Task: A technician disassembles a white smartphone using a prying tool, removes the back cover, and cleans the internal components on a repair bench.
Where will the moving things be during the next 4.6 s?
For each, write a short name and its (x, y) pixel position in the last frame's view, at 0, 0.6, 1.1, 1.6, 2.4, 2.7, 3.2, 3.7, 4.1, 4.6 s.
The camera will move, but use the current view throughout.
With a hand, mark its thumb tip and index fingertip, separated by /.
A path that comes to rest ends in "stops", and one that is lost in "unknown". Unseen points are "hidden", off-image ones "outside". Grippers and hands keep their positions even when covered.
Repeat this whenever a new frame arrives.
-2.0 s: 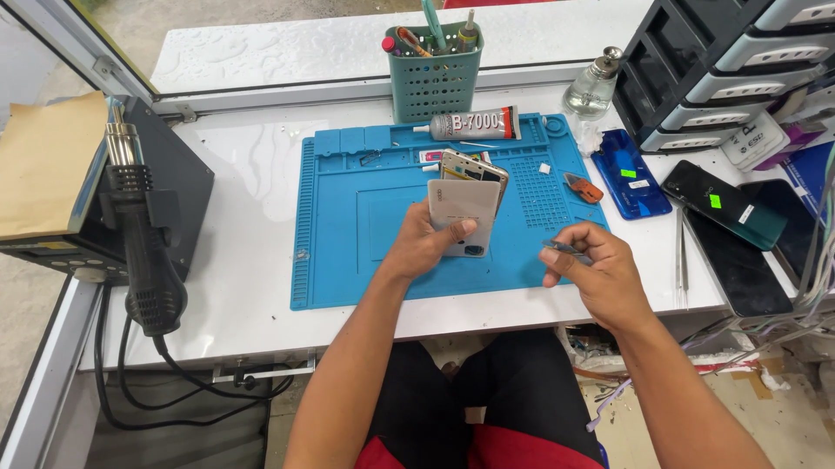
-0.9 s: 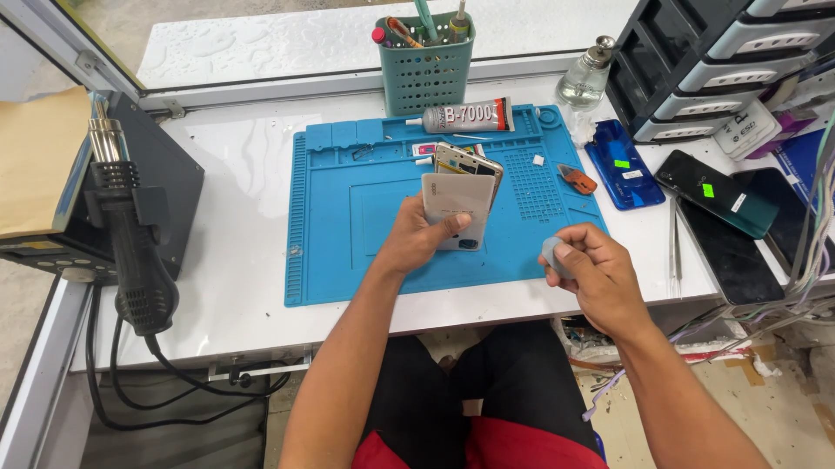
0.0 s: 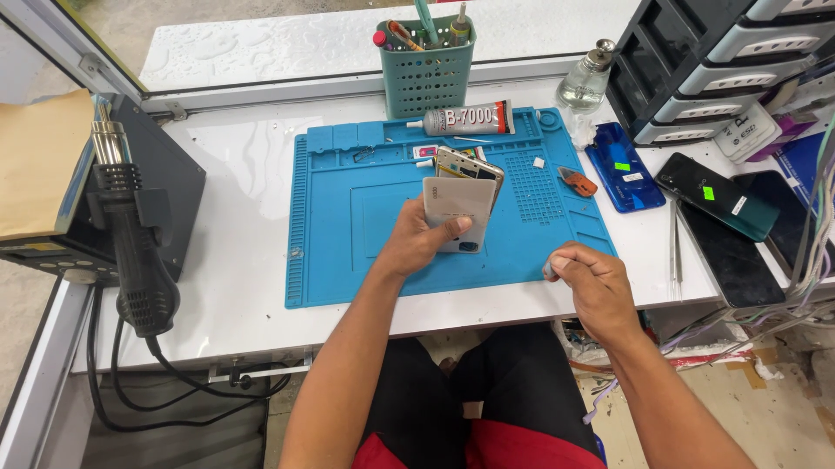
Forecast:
pale blue-gray prying pick: (551, 270) hidden hidden hidden hidden (573, 257) stops
left hand: (470, 220)/(473, 212) (471, 221)/(473, 216) (471, 221)/(473, 216) (475, 222)/(473, 222) (470, 212)/(469, 215) (468, 206)/(468, 204) (471, 206)/(471, 202) (469, 202)/(474, 200) (467, 200)/(468, 197) (466, 201)/(466, 190)
right hand: (556, 260)/(543, 269) (550, 237)/(549, 239) (550, 247)/(544, 248) (547, 251)/(545, 257) (530, 245)/(527, 230) (479, 219)/(482, 201) (481, 212)/(484, 204) (484, 210)/(482, 204) (487, 210)/(483, 207) (490, 217)/(482, 204)

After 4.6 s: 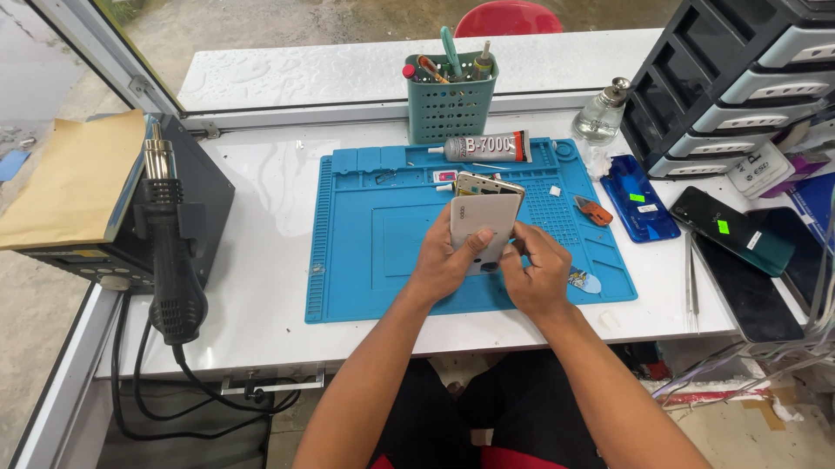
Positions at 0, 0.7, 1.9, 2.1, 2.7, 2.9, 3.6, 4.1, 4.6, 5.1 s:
white phone back cover: (484, 231) (477, 233) (480, 234) (476, 236) (469, 234) (465, 229) (341, 253) (334, 251) stops
smartphone body with black screen: (488, 218) (481, 220) (487, 217) (499, 216) (501, 213) (503, 212) (499, 239) (499, 246) (482, 241) (487, 241)
left hand: (490, 225)/(489, 214) (487, 227)/(487, 219) (491, 227)/(493, 226) (487, 226)/(488, 231) (483, 215)/(484, 236) (482, 212)/(477, 233) (353, 243)/(327, 223) (473, 289)/(455, 224) (456, 282)/(457, 215) (465, 271)/(457, 218)
right hand: (510, 241)/(503, 228) (508, 237)/(501, 230) (515, 233)/(510, 242) (524, 229)/(525, 235) (515, 222)/(504, 215) (515, 218)/(504, 217) (510, 247)/(516, 229) (510, 254)/(514, 233) (517, 244)/(522, 237) (524, 244)/(525, 239)

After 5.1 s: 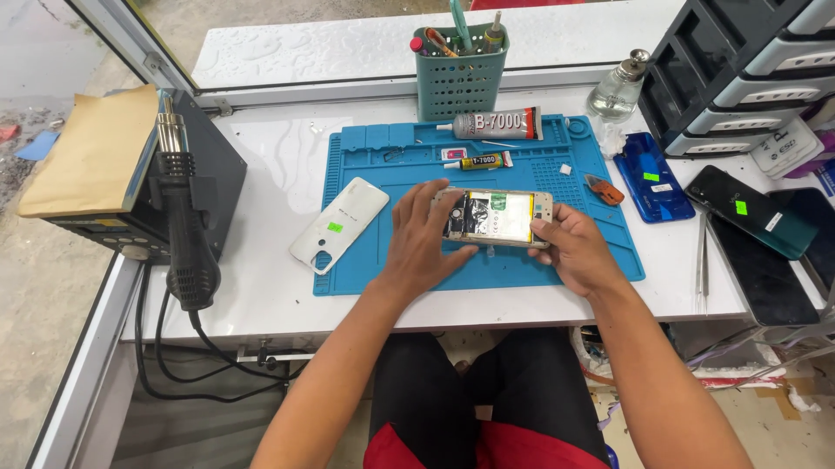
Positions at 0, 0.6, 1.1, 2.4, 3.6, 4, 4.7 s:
smartphone body with black screen: (492, 218) (500, 223) (512, 201) (488, 238) (485, 237) (487, 237) (492, 227)
left hand: (469, 247)/(462, 194) (504, 240)/(504, 247) (513, 287)/(515, 293) (399, 226)/(401, 180) (445, 234)/(442, 206) (447, 255)/(434, 203) (460, 244)/(462, 223)
right hand: (529, 220)/(530, 215) (544, 226)/(539, 205) (555, 215)/(556, 199) (521, 271)/(522, 214) (524, 257)/(527, 221) (523, 256)/(526, 219) (530, 220)/(530, 211)

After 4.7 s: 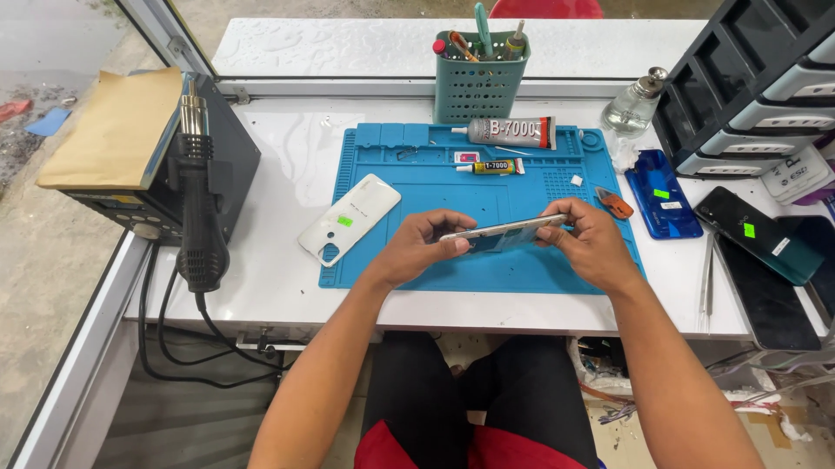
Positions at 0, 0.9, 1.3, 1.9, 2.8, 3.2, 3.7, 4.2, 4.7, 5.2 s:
smartphone body with black screen: (502, 233) (506, 204) (470, 184) (480, 189) (481, 194) (486, 197) (485, 198) (483, 196) (484, 196) (476, 193)
left hand: (471, 247)/(473, 227) (506, 213)/(505, 209) (488, 184)/(475, 185) (496, 195)/(479, 193) (500, 199)/(480, 196) (505, 202)/(485, 200) (505, 202)/(484, 199) (500, 200)/(482, 198) (504, 202)/(482, 200) (497, 193)/(478, 196)
right hand: (540, 228)/(541, 220) (542, 186)/(553, 153) (506, 220)/(500, 226) (508, 232)/(504, 241) (508, 237)/(502, 247) (508, 241)/(506, 248) (508, 245)/(509, 251) (510, 242)/(507, 250) (510, 242)/(509, 251) (502, 243)/(503, 231)

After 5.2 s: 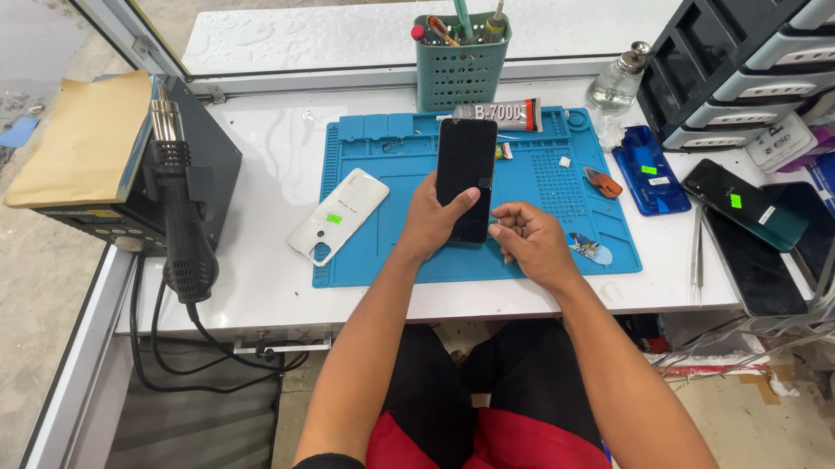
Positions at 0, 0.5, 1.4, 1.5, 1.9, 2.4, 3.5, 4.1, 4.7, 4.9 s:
smartphone body with black screen: (465, 181) (458, 179) (451, 172) (450, 168) (454, 172) (459, 175) (475, 182) stops
small SIM card tray: (494, 227) (502, 224) (543, 164) stops
left hand: (485, 181)/(466, 184) (474, 175)/(460, 178) (474, 169)/(455, 173) (476, 172)/(457, 176) (479, 177)/(460, 179) (482, 184)/(462, 182) (475, 195)/(473, 175) stops
right hand: (494, 229)/(493, 217) (516, 224)/(506, 216) (556, 162)/(554, 151) (552, 156)/(553, 143) (488, 220)/(480, 219) (488, 220)/(484, 224) (503, 185)/(496, 187) (494, 184)/(486, 189) stops

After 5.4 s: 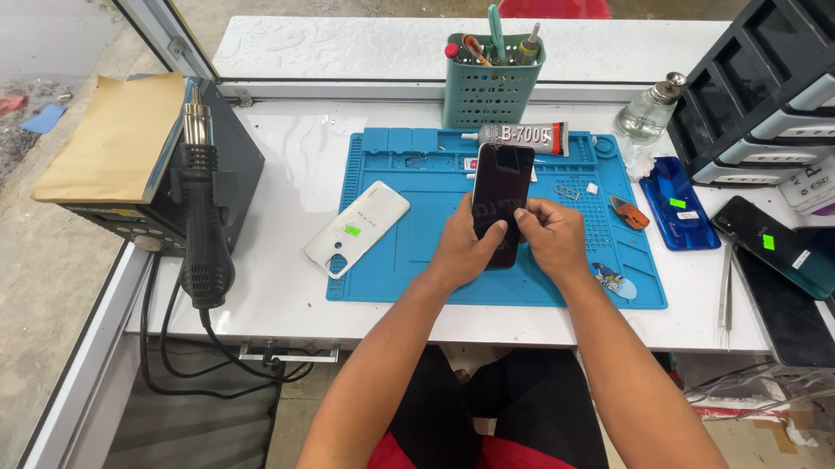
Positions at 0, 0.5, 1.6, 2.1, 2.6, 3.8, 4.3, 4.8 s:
smartphone body with black screen: (501, 206) (499, 206) (496, 205) (484, 198) (476, 193) (487, 199) (487, 202) (494, 208)
left hand: (501, 221)/(493, 201) (500, 221)/(495, 200) (502, 214)/(494, 196) (503, 194)/(482, 211) (485, 196)/(480, 203) (503, 205)/(487, 204) (505, 208)/(488, 206) (513, 218)/(493, 213)
right hand: (516, 212)/(511, 216) (523, 211)/(512, 213) (533, 199)/(528, 210) (538, 204)/(539, 196) (572, 224)/(568, 257) (517, 244)/(509, 246) (512, 241)/(508, 242) (513, 235)/(511, 225)

